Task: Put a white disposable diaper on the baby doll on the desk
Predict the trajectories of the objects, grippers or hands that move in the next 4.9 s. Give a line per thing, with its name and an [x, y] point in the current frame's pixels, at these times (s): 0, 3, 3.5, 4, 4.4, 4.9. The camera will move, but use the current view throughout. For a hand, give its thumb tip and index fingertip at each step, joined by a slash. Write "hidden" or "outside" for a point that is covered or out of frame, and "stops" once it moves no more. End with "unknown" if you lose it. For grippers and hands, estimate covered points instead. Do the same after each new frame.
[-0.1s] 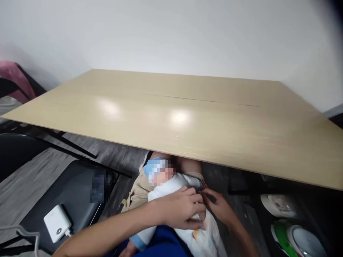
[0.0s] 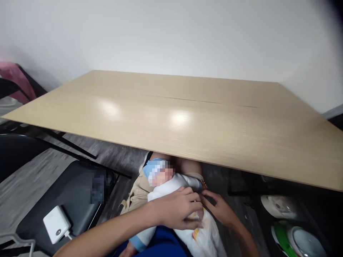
baby doll in white outfit: [174, 207] [167, 206] [165, 209] [164, 205] [164, 204] [169, 208]
white disposable diaper: [204, 236] hidden hidden [202, 184] [213, 176] [213, 176]
left hand: [204, 230]/[201, 217] [220, 237]/[212, 229] [221, 242]/[211, 233] [218, 242]/[211, 233] [216, 242]/[218, 240] unknown

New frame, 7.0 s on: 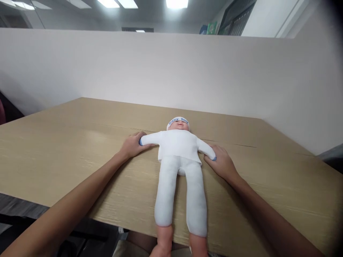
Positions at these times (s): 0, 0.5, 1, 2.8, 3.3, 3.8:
baby doll in white outfit: [180, 153] [177, 131] stops
white disposable diaper: hidden hidden hidden hidden outside [171, 256]
left hand: [153, 145]/[147, 139] [155, 127]/[151, 121] [154, 128]/[151, 121] unknown
right hand: [207, 155]/[204, 148] [200, 136]/[201, 130] [200, 135]/[205, 126] unknown

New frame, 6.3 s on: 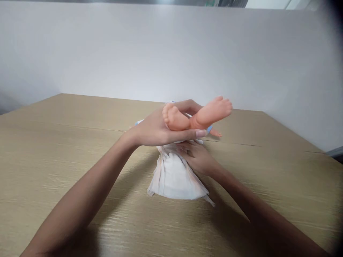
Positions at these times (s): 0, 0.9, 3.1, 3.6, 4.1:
baby doll in white outfit: [182, 124] [174, 135] [171, 151] stops
white disposable diaper: hidden [175, 177] [175, 168] [176, 175] [176, 170]
left hand: [207, 136]/[205, 123] [147, 188]/[162, 172] [160, 138]/[158, 148] [199, 162]/[197, 152] [199, 164]/[193, 147]

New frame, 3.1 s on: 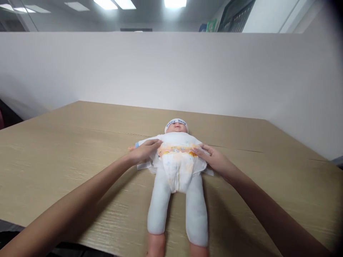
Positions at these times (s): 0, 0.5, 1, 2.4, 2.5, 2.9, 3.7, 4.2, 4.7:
white disposable diaper: [177, 166] [178, 173] [178, 169] [170, 164] [170, 164] [172, 164] [172, 161] [172, 165] [171, 161]
left hand: [164, 140]/[162, 149] [198, 161]/[197, 153] [199, 163]/[194, 149] [146, 157]/[140, 159] [145, 151]/[138, 157] [167, 138]/[164, 147] [163, 142]/[156, 139] [166, 188]/[163, 184] [167, 175]/[161, 172]
right hand: [194, 149]/[193, 150] [207, 170]/[213, 173] [211, 163]/[217, 172] [165, 147]/[163, 146] [163, 147]/[163, 146] [163, 147]/[163, 140] [175, 142]/[169, 137] [182, 195]/[179, 191] [172, 180]/[174, 176]

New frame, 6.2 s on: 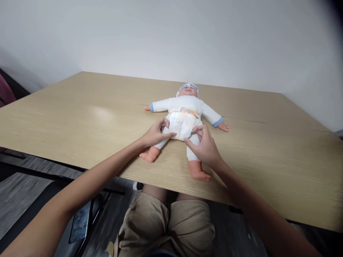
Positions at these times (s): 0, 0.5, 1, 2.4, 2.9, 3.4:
left hand: [177, 134]/[169, 127] [179, 132]/[171, 126] [183, 132]/[182, 127] [181, 122]/[182, 128] [171, 126]/[173, 125] [166, 111]/[162, 103]

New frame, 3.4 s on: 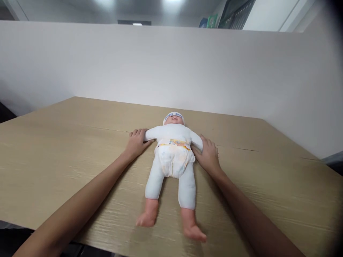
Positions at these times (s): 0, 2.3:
baby doll in white outfit: [174, 144] outside
white disposable diaper: [173, 159] outside
left hand: [154, 139]/[150, 131] outside
right hand: [194, 145]/[199, 135] outside

